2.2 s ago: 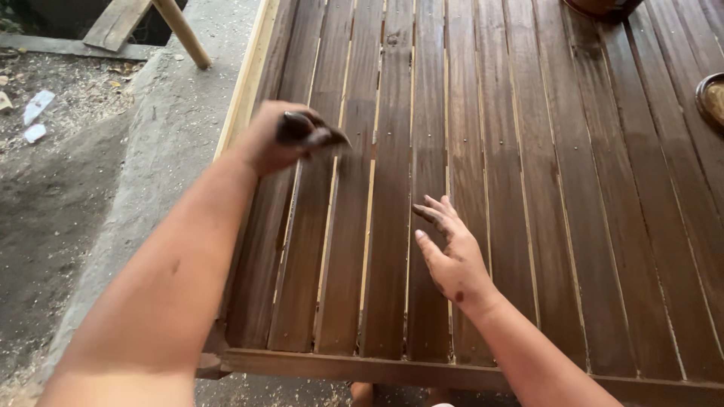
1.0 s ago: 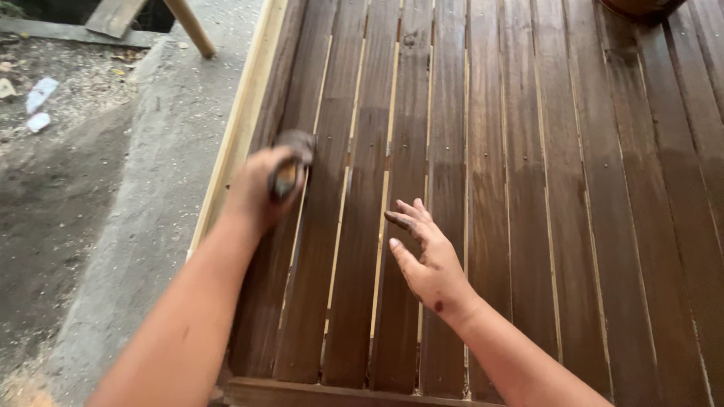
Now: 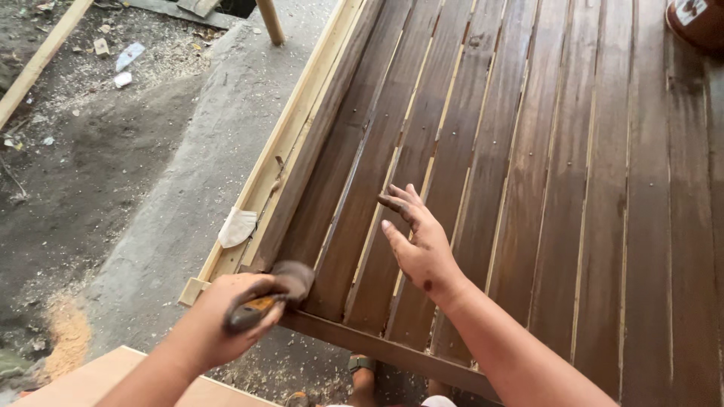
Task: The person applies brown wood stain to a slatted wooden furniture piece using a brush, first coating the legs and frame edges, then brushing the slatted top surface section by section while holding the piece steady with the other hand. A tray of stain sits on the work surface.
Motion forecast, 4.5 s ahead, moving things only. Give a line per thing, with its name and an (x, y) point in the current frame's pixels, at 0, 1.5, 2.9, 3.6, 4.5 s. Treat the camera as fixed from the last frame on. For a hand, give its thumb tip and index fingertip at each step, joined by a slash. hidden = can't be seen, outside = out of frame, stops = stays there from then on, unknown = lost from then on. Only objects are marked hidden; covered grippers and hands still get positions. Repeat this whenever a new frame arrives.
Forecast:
stain-covered paintbrush with black and orange handle: (271, 295) (387, 192) (278, 297) (339, 124) (350, 112)
left hand: (284, 309)/(287, 289) (385, 199)/(396, 184) (285, 319)/(289, 292) (340, 142)/(342, 132) (352, 125)/(351, 125)

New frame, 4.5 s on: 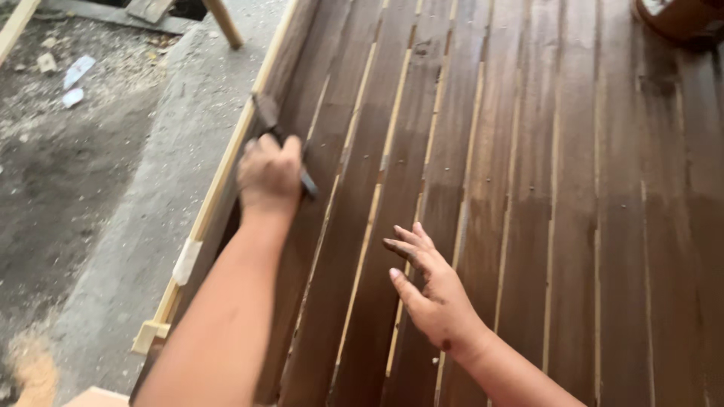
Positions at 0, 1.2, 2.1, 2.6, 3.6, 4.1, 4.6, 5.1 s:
stain-covered paintbrush with black and orange handle: (283, 142) (177, 325) (187, 243) (263, 72) (459, 171) outside outside outside
left hand: (287, 157)/(286, 158) (200, 333)/(195, 315) (197, 246)/(202, 240) (272, 67)/(264, 64) (474, 169)/(465, 168) outside outside outside
right hand: (394, 276)/(386, 245) (339, 327)/(321, 298) (335, 294)/(324, 264) (400, 279)/(398, 248) (554, 345)/(558, 308) outside outside outside

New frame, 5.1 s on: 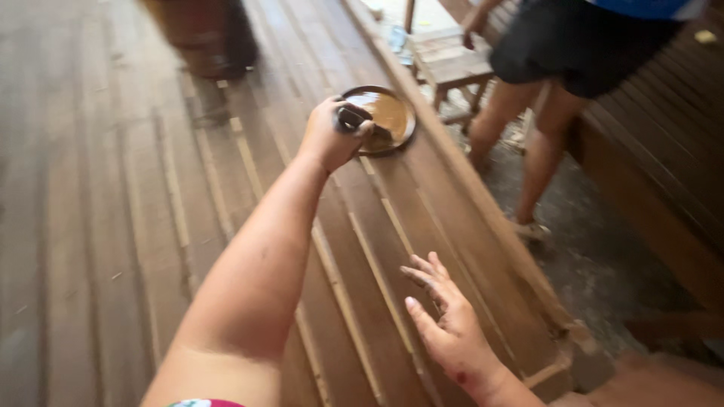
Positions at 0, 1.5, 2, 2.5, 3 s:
stain-covered paintbrush with black and orange handle: (360, 123) (63, 152) outside (47, 268) (65, 152)
left hand: (368, 125)/(362, 116) (73, 157)/(63, 150) outside (61, 289)/(46, 263) (73, 162)/(69, 152)
right hand: (410, 304)/(404, 274) (233, 364)/(230, 331) (157, 389)/(147, 354) (192, 369)/(183, 336) (206, 356)/(198, 326)

